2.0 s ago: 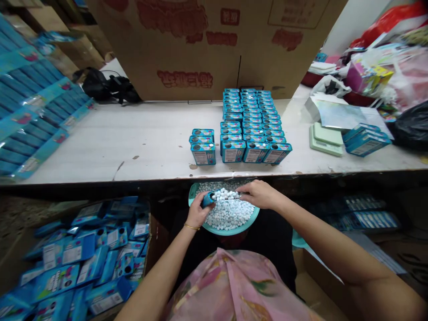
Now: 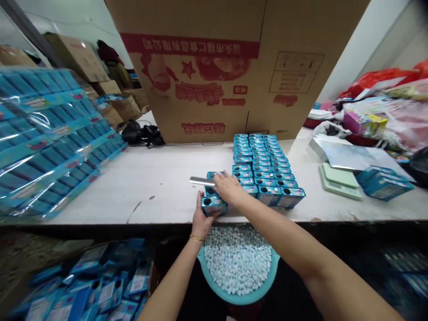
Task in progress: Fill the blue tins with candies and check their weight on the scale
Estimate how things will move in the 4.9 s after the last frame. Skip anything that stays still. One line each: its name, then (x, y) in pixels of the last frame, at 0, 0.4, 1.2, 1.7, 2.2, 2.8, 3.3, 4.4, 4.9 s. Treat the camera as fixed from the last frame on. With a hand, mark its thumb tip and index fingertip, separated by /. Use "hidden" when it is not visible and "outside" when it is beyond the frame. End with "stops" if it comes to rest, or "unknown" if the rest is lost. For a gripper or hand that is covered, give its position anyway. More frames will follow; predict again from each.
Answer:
metal scoop: (203, 182) (207, 166) (248, 259) (243, 264) (262, 255) (243, 246) (247, 238) (248, 252) (247, 241)
row of three blue tins: (214, 183) (220, 166) stops
blue candy tin: (214, 205) (219, 182) stops
blue candy tin: hidden hidden (134, 249) (126, 261) (186, 294) (191, 267) (223, 245) (233, 250) (220, 246)
left hand: (219, 210)/(200, 191) (226, 188)/(208, 173) (145, 259)/(133, 253) (121, 263)/(117, 259) (182, 307)/(186, 291) (195, 273)/(188, 260) (231, 254)/(226, 236) (234, 251)/(230, 241) (225, 255)/(219, 238)
right hand: (215, 186)/(215, 180) (218, 167)/(219, 164) (254, 281)/(253, 267) (248, 281)/(247, 274) (275, 262)/(271, 253) (252, 253)/(247, 244) (261, 244)/(254, 234) (250, 254)/(244, 245) (261, 247)/(254, 235)

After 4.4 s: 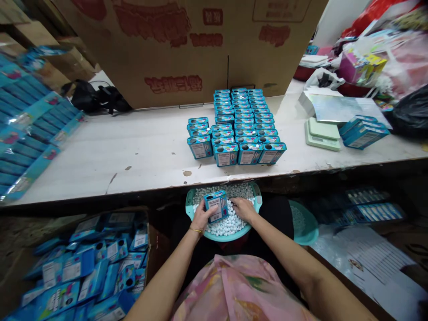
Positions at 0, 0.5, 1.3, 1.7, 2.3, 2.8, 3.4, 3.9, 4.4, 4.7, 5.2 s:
metal scoop: (231, 205) (227, 195) (247, 200) (231, 205) (222, 198) (225, 196) (232, 203) (222, 198) (220, 199) (246, 201) (230, 203)
blue candy tin: (216, 205) (203, 204) (202, 204) (207, 202) (205, 205) (205, 204) (209, 205) (204, 206) (206, 205) (202, 206) (197, 204)
left hand: (216, 205)/(213, 199) (207, 209)/(202, 197) (204, 209)/(200, 198) (207, 205)/(204, 197) (210, 209)/(208, 196) (209, 209)/(205, 197) (209, 208)/(206, 199) (208, 211)/(206, 199) (209, 211)/(208, 199) (205, 213)/(200, 201) (201, 209)/(194, 198)
right hand: (233, 206)/(228, 201) (239, 199)/(233, 191) (257, 202)/(253, 199) (234, 208)/(230, 201) (233, 200)/(230, 194) (240, 197)/(238, 194) (235, 205)/(231, 199) (235, 203)/(229, 195) (232, 199)/(232, 197) (256, 202)/(253, 199) (242, 207)/(237, 201)

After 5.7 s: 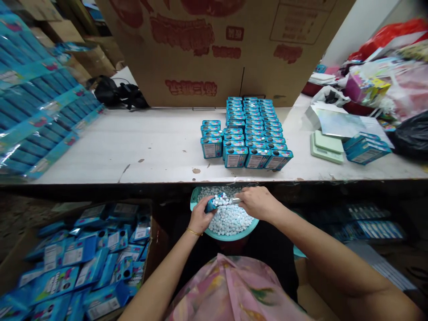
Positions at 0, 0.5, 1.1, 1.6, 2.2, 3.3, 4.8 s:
metal scoop: (228, 200) (249, 198) (242, 209) (232, 214) (246, 212) (238, 197) (233, 200)
blue candy tin: (213, 204) (212, 204) (208, 155) stops
blue candy tin: hidden hidden hidden hidden (121, 219) (209, 206) (205, 202)
left hand: (214, 209)/(215, 197) (205, 212)/(211, 199) (213, 159)/(204, 149) (130, 238)/(120, 232) (125, 220)/(116, 220) (211, 207)/(206, 198) (205, 201)/(200, 194)
right hand: (239, 203)/(237, 200) (259, 203)/(254, 198) (254, 213)/(249, 207) (239, 219)/(239, 212) (253, 218)/(251, 213) (249, 202)/(245, 196) (243, 205)/(239, 199)

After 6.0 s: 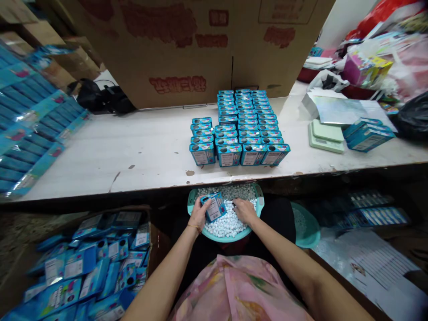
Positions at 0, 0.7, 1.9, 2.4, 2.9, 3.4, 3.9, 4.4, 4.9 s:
metal scoop: (233, 205) (227, 198) (231, 202) (225, 200) (229, 197) (243, 194) (215, 151) (190, 107) (195, 85)
row of three blue tins: (202, 126) (202, 126) (202, 126) (202, 126) (202, 126) (202, 126) (202, 126) (199, 112) (204, 98)
blue candy tin: (202, 140) (202, 140) (202, 140) (202, 140) (202, 140) (202, 140) (202, 140) (200, 121) (205, 105)
blue candy tin: (203, 153) (203, 153) (203, 153) (203, 153) (203, 153) (203, 153) (203, 153) (202, 128) (206, 110)
blue candy tin: (214, 207) (211, 204) (199, 205) (211, 206) (210, 205) (199, 186) (204, 161) (205, 138) (208, 119)
left hand: (210, 200)/(207, 197) (218, 209)/(213, 198) (199, 206)/(194, 198) (216, 210)/(212, 198) (213, 211)/(210, 199) (201, 191)/(196, 178) (205, 169)/(204, 151) (199, 139)/(204, 128) (206, 125)/(203, 106)
right hand: (234, 208)/(231, 203) (240, 203)/(235, 195) (243, 206)/(239, 199) (235, 203)/(235, 201) (240, 200)/(237, 194) (254, 198)/(250, 193) (232, 158)/(230, 155) (200, 110)/(199, 111) (206, 92)/(204, 90)

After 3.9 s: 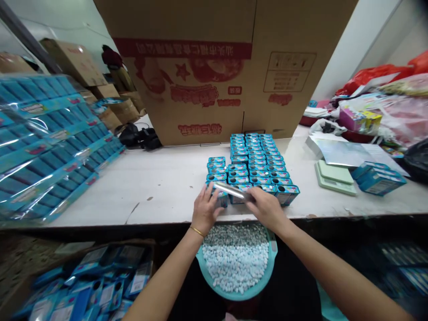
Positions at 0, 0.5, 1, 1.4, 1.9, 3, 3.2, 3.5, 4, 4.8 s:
metal scoop: (231, 191) (209, 149) (215, 133) (235, 248) (239, 272) (259, 246) (248, 245) (246, 248) (241, 237) (245, 237)
row of three blue tins: (217, 165) (215, 152) (220, 141) stops
blue candy tin: (216, 177) (215, 159) (221, 147) stops
blue candy tin: (215, 185) (217, 166) (222, 151) stops
blue candy tin: (218, 197) (219, 174) (223, 158) (223, 161) stops
blue candy tin: hidden hidden hidden hidden hidden (205, 272) (226, 259) (226, 253) (220, 245) (220, 245)
left hand: (220, 206)/(220, 190) (215, 176)/(220, 167) (221, 163)/(220, 149) (116, 277)/(106, 273) outside (199, 268)/(200, 261) (222, 247)/(220, 243) (222, 247)/(220, 242) (224, 251)/(221, 238) (223, 251)/(220, 239)
right hand: (246, 199)/(244, 196) (217, 152)/(216, 152) (223, 139)/(221, 137) (241, 259)/(235, 251) (243, 290)/(241, 274) (271, 252)/(265, 246) (251, 250)/(248, 245) (249, 250)/(245, 242) (255, 245)/(249, 234) (262, 242)/(258, 236)

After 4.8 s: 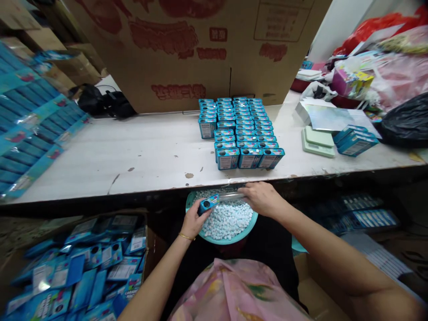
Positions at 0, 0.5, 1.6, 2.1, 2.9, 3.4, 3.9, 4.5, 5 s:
metal scoop: (231, 196) (229, 208) (239, 199) (228, 207) (221, 200) (232, 208) (228, 201) (218, 203) (226, 198)
blue candy tin: (207, 205) (213, 206) (204, 204) (208, 208) (209, 207) (208, 207) (198, 208) (205, 209) (204, 211)
left hand: (210, 210)/(207, 200) (209, 203)/(207, 200) (205, 211)/(202, 201) (204, 206)/(203, 200) (211, 211)/(209, 201) (206, 205)/(205, 201) (199, 212)/(195, 203) (208, 213)/(206, 203) (207, 214)/(204, 205)
right hand: (246, 198)/(243, 195) (231, 209)/(227, 204) (251, 201)/(248, 197) (233, 209)/(230, 203) (232, 200)/(231, 201) (239, 211)/(235, 206) (240, 206)/(235, 199) (229, 204)/(230, 204) (240, 199)/(235, 197)

